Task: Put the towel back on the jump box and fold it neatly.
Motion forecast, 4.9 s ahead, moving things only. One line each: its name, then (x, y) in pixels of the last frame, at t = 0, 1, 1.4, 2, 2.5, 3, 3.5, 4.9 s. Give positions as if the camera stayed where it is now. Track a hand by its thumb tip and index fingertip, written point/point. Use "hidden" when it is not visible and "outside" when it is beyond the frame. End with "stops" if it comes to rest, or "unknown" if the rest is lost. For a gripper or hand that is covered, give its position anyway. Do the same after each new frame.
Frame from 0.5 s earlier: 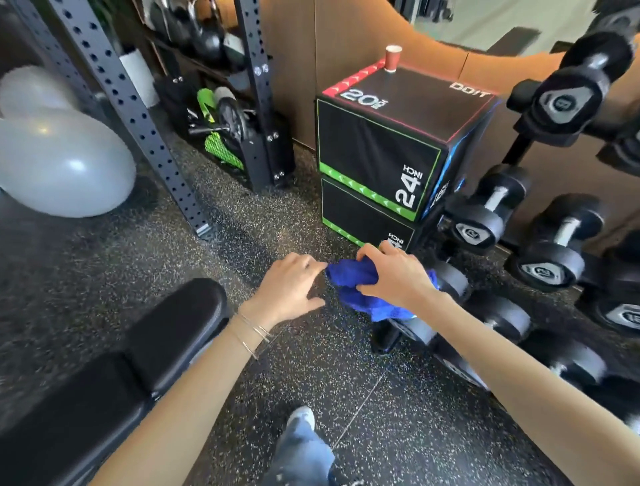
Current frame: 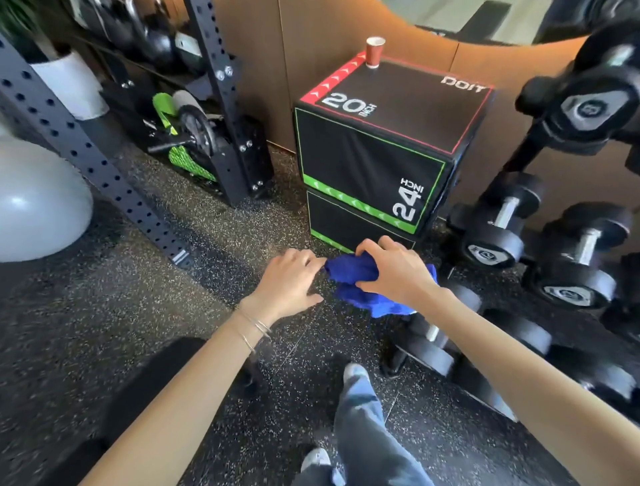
blue towel: (372, 285) (375, 139) (372, 118) (398, 98) (406, 104) (407, 107) (408, 102) (400, 98)
left hand: (324, 293)/(324, 252) (342, 138)/(349, 118) (338, 113)/(348, 96) (365, 94)/(373, 82) (384, 109)/(395, 94) (388, 107)/(401, 97) (400, 100)/(406, 94) (393, 95)/(402, 88)
right hand: (358, 282)/(359, 254) (366, 136)/(369, 122) (365, 114)/(370, 103) (390, 96)/(396, 86) (418, 112)/(418, 100) (419, 120)/(419, 105) (425, 99)/(420, 98) (410, 92)/(410, 91)

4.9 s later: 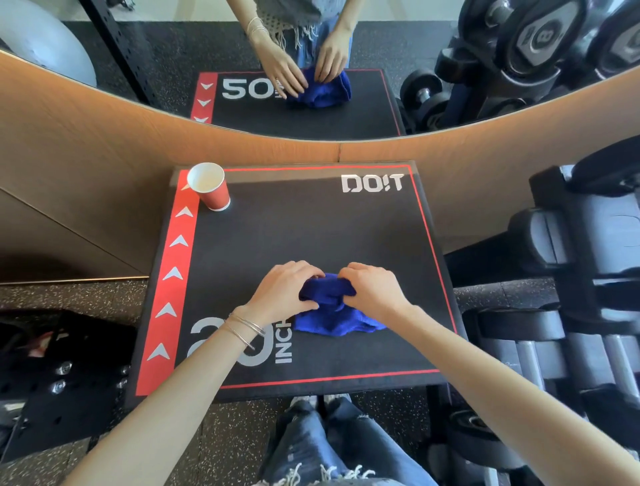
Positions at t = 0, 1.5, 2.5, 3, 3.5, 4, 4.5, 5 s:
blue towel: (333, 306) (333, 290) (302, 159) (307, 277) (314, 301) (311, 284) (349, 250) (370, 202)
left hand: (317, 302)/(321, 277) (277, 292)/(257, 276) (245, 145)/(255, 133) (277, 348)/(284, 340) (269, 293)/(277, 289) (300, 310)/(299, 279) (339, 266)/(341, 239) (361, 217)/(361, 193)
right hand: (346, 291)/(341, 281) (311, 248)/(291, 241) (331, 136)/(340, 121) (348, 323)/(341, 318) (344, 292)/(339, 283) (334, 326)/(329, 298) (375, 289)/(371, 261) (388, 218)/(381, 193)

